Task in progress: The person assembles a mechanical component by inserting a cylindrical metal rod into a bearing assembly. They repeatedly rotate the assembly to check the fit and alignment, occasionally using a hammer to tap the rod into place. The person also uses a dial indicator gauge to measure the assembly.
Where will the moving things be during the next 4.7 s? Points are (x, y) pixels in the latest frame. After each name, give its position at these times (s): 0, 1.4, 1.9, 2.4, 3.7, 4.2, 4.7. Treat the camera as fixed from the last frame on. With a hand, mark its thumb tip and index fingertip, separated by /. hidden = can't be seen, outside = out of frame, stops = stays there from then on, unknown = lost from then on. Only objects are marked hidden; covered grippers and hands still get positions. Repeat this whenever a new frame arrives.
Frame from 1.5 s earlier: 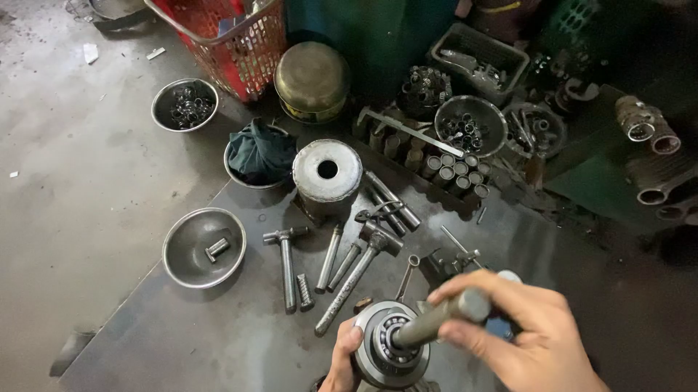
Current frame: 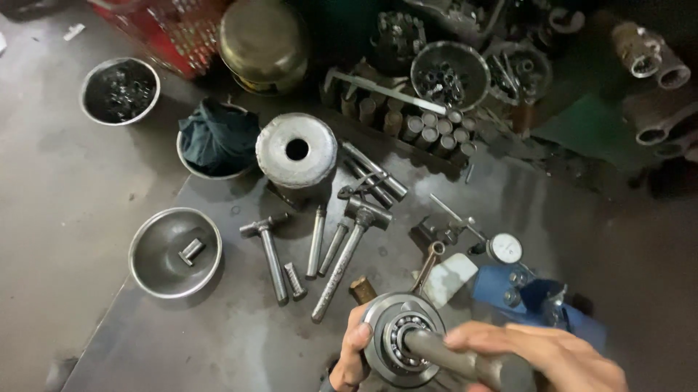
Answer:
steel crankshaft with bearings and connecting rod: (404, 339) hidden hidden (607, 389) (528, 304) (526, 298) (524, 297)
cylindrical steel driver rod: (469, 360) (360, 175) (386, 158) stops
small steel socket: hidden hidden hidden outside (593, 317) (584, 304) (579, 305)
right hand: (457, 368)/(460, 328) (362, 197)/(369, 186) (380, 306)/(373, 282) outside (570, 314)/(578, 299) (562, 302)/(569, 289) (558, 304)/(563, 290)

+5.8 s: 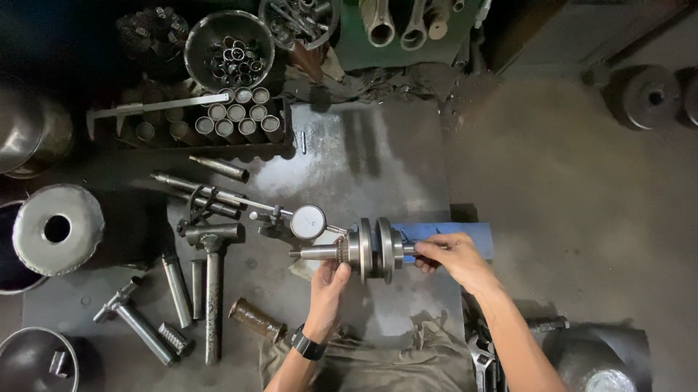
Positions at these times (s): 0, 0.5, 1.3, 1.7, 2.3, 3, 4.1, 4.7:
right hand: (420, 247)/(415, 252) (433, 239)/(425, 252) (435, 255)/(432, 251) (438, 239)/(433, 257) (427, 260)/(426, 239) (433, 248)/(430, 251) (434, 251)/(432, 252) (440, 245)/(433, 247)

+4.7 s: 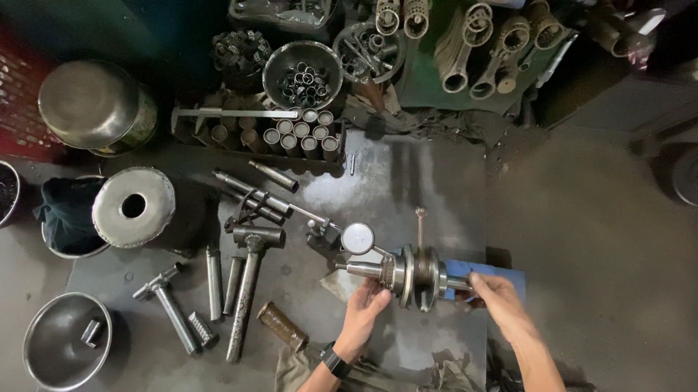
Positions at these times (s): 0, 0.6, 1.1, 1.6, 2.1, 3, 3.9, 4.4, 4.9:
steel crankshaft with bearings and connecting rod: (418, 277) (415, 276) (412, 274) (489, 325) (264, 358) (236, 312) (259, 306) (289, 306) (325, 305)
brass cylinder mallet: (282, 326) (282, 326) (282, 326) (282, 326) (273, 340) outside outside (306, 312) (285, 307)
left hand: (387, 291)/(386, 271) (384, 291)/(382, 268) (371, 276)/(376, 274) (367, 362)/(394, 333) (234, 391)/(284, 323) (193, 359)/(213, 311) (235, 347)/(250, 308) unknown
right hand: (470, 282)/(462, 284) (457, 297)/(459, 279) (428, 272)/(434, 244) (573, 346)/(520, 287) outside/(297, 316) outside/(247, 344) outside/(287, 356) (293, 314)/(313, 304) unknown

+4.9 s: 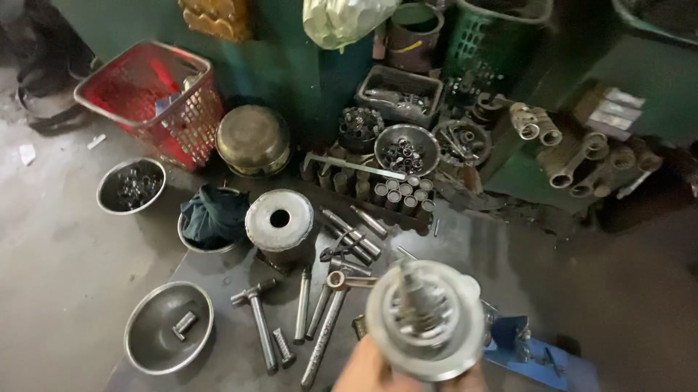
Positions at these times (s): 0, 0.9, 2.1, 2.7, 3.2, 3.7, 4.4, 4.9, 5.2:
steel crankshaft with bearings and connecting rod: (425, 319) (610, 345) (497, 324) (494, 329) (483, 328) stops
left hand: (394, 376)/(400, 350) (545, 302)/(533, 270) (461, 326)/(458, 321) (460, 325)/(454, 317) (470, 335)/(453, 308) (468, 335)/(453, 312) stops

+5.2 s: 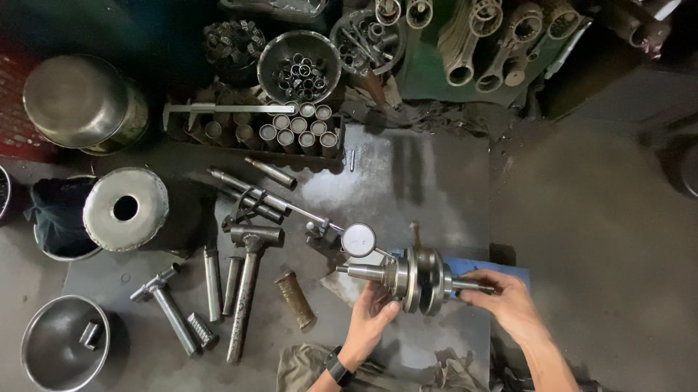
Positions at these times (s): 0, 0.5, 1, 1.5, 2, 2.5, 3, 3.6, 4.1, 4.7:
steel crankshaft with bearings and connecting rod: (422, 281) (424, 284) (425, 284) (436, 293) (440, 304) (443, 309) (447, 318) stops
dial indicator gauge on stand: (351, 238) (351, 238) (351, 238) (365, 232) (390, 208) (382, 212) (395, 222) (396, 226) stops
left hand: (396, 304)/(386, 270) (398, 307)/(390, 275) (340, 266)/(303, 243) (344, 242)/(320, 219) (362, 208)/(355, 172) (363, 212)/(356, 171) (380, 215)/(375, 176) stops
right hand: (466, 297)/(463, 283) (469, 295)/(465, 292) (495, 273)/(477, 270) (503, 293)/(482, 293) (509, 296)/(483, 297) (516, 294)/(493, 303) (499, 310)/(496, 327) (514, 321)/(498, 312) (502, 327)/(495, 320) (498, 324)/(497, 327)

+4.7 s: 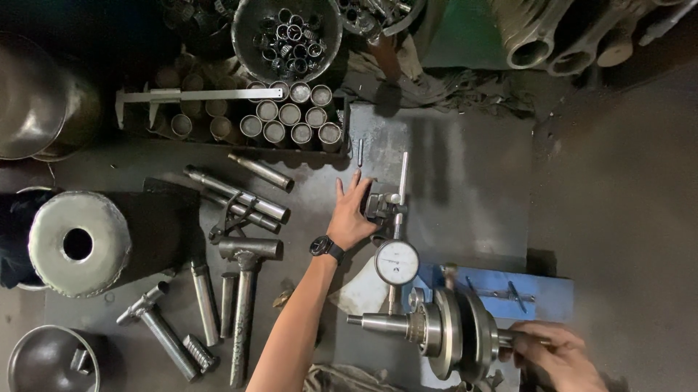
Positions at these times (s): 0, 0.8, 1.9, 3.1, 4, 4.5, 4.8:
steel crankshaft with bearings and connecting rod: (457, 333) (455, 319) (440, 315) stops
left hand: (379, 223)/(372, 179) (356, 302)/(337, 284) (390, 343)/(383, 300) (410, 347)/(397, 294) stops
right hand: (518, 344)/(516, 345) (513, 338)/(509, 327) (495, 333)/(490, 306) (494, 322)/(493, 312) (493, 323)/(489, 317) (495, 328)/(487, 308) (491, 314)/(485, 315)

